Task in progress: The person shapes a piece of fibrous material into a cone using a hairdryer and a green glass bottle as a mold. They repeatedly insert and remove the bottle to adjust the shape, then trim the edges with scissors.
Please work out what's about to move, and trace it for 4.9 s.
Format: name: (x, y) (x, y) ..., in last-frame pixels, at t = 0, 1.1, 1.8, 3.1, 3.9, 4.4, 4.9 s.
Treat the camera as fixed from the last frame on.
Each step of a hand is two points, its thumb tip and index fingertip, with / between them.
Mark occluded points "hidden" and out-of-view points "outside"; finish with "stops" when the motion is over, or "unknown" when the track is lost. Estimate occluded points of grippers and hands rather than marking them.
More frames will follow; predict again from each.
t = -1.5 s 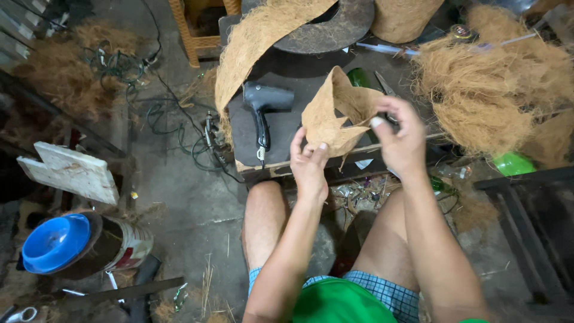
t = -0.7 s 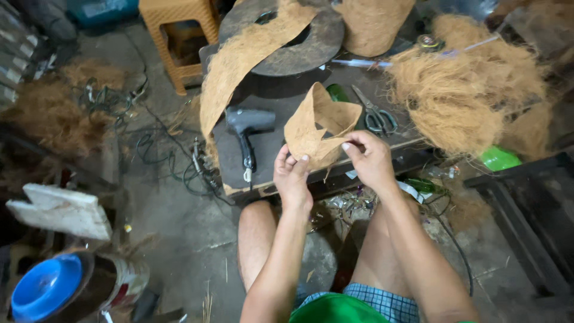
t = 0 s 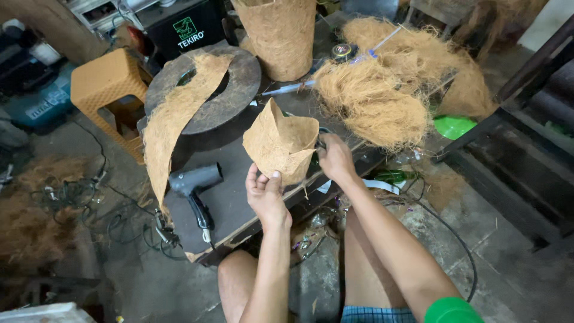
crown-shaped coconut fiber cone: (281, 143) (282, 137) (266, 146) (260, 159) stops
scissors with teal-grey handles: (321, 138) (331, 134) (364, 159) (333, 172) (328, 173) stops
left hand: (278, 174)/(255, 166) (274, 159)/(251, 144) (254, 163)/(236, 150) (247, 172)/(230, 156) stops
right hand: (319, 151)/(319, 143) (338, 141)/(334, 131) (388, 167)/(369, 155) (353, 175)/(337, 166) (350, 174)/(333, 166) (348, 171)/(331, 166) (346, 171)/(330, 167)

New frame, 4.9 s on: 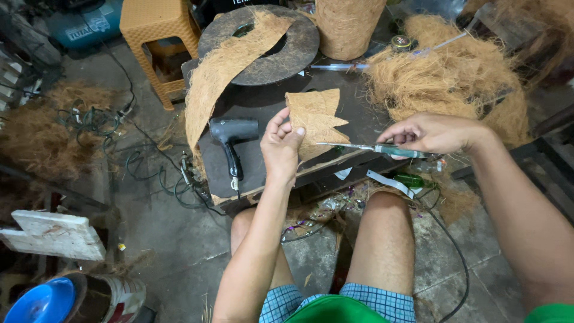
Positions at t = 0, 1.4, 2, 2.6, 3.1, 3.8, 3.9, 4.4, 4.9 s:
crown-shaped coconut fiber cone: (315, 122) (316, 123) (316, 124) (291, 132) (284, 135) (285, 140) stops
scissors with teal-grey handles: (374, 148) (369, 152) (366, 155) (370, 153) (354, 133) (349, 130) (350, 125) (361, 166) (353, 169)
left hand: (303, 128)/(288, 111) (304, 132)/(288, 112) (304, 133)/(289, 112) (272, 141)/(251, 130) (278, 154)/(238, 141) (279, 169)/(239, 158) (280, 168)/(238, 157) (273, 167)/(237, 154) (276, 166)/(238, 150)
right hand: (397, 150)/(379, 144) (389, 158)/(373, 149) (386, 163)/(372, 153) (379, 171)/(373, 154) (358, 148)/(361, 136) (355, 144)/(361, 136) (356, 143)/(359, 132) (380, 185)/(366, 161) (372, 186)/(356, 163)

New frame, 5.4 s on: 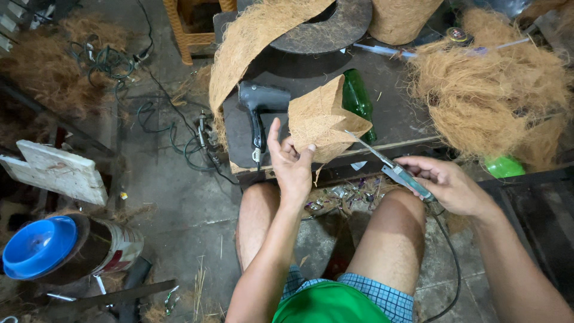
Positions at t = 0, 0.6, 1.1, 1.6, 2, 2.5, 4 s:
crown-shaped coconut fiber cone: (325, 121) (323, 120) (333, 120) (341, 121) (328, 120) (302, 122) (304, 125)
scissors with teal-grey handles: (390, 165) (400, 154) (416, 147) (438, 164) (412, 165) (392, 120) (400, 126)
left hand: (312, 146)/(276, 121) (311, 145)/(276, 123) (323, 148)/(293, 127) (323, 142)/(309, 105) (310, 141)/(295, 110) (303, 158)/(266, 147) (307, 159)/(273, 155)
right hand: (411, 184)/(397, 160) (418, 176)/(405, 151) (441, 161)/(422, 141) (464, 175)/(442, 158) (431, 181)/(416, 158) (389, 138)/(400, 130) (347, 154)/(346, 149)

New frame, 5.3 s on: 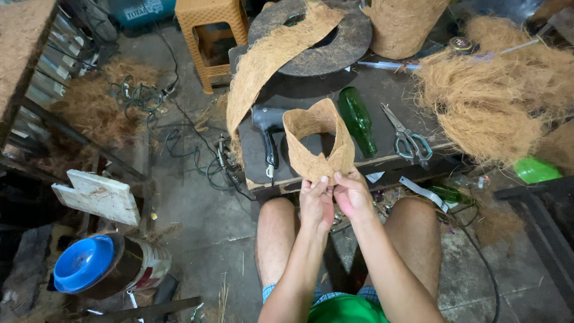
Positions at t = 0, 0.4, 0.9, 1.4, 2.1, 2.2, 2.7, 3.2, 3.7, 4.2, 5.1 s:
crown-shaped coconut fiber cone: (318, 143) (321, 142) (321, 139) (321, 135) (319, 134) (318, 134) (316, 132) (316, 130) (315, 131) (325, 138) (314, 140)
left hand: (327, 176)/(314, 166) (318, 175)/(298, 152) (324, 167)/(324, 164) (322, 164)/(326, 162) (315, 162)/(316, 152) (313, 161)/(314, 152) (324, 141)/(320, 138) (325, 142)/(320, 143) (326, 148)/(319, 146) (298, 153)/(303, 130) (283, 136)/(292, 132)
right hand: (332, 172)/(335, 154) (340, 172)/(343, 153) (338, 170)/(341, 154) (338, 165)/(343, 154) (331, 161)/(338, 148) (331, 160)/(338, 147) (330, 158)/(339, 147) (333, 156)/(342, 147) (335, 157)/(342, 147) (344, 154)/(346, 136) (351, 153)/(355, 137)

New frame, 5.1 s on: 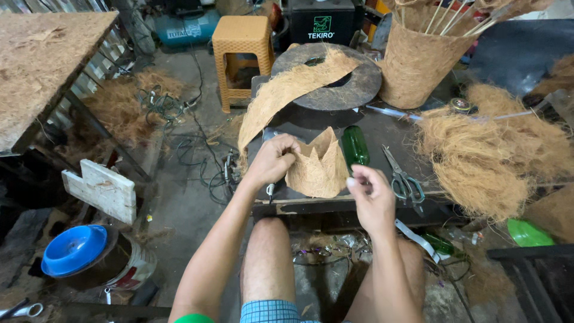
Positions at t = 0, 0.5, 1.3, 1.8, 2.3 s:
crown-shaped coconut fiber cone: (317, 166) (318, 176) (317, 174) (321, 176) (330, 182)
left hand: (289, 158)/(298, 156) (308, 165)/(307, 164) (319, 169)/(315, 169) (321, 172)/(320, 172) (326, 173)/(327, 176)
right hand: (348, 183)/(354, 170) (329, 186)/(331, 178) (333, 188)/(331, 183) (336, 186)/(332, 183) (338, 188)/(337, 184)

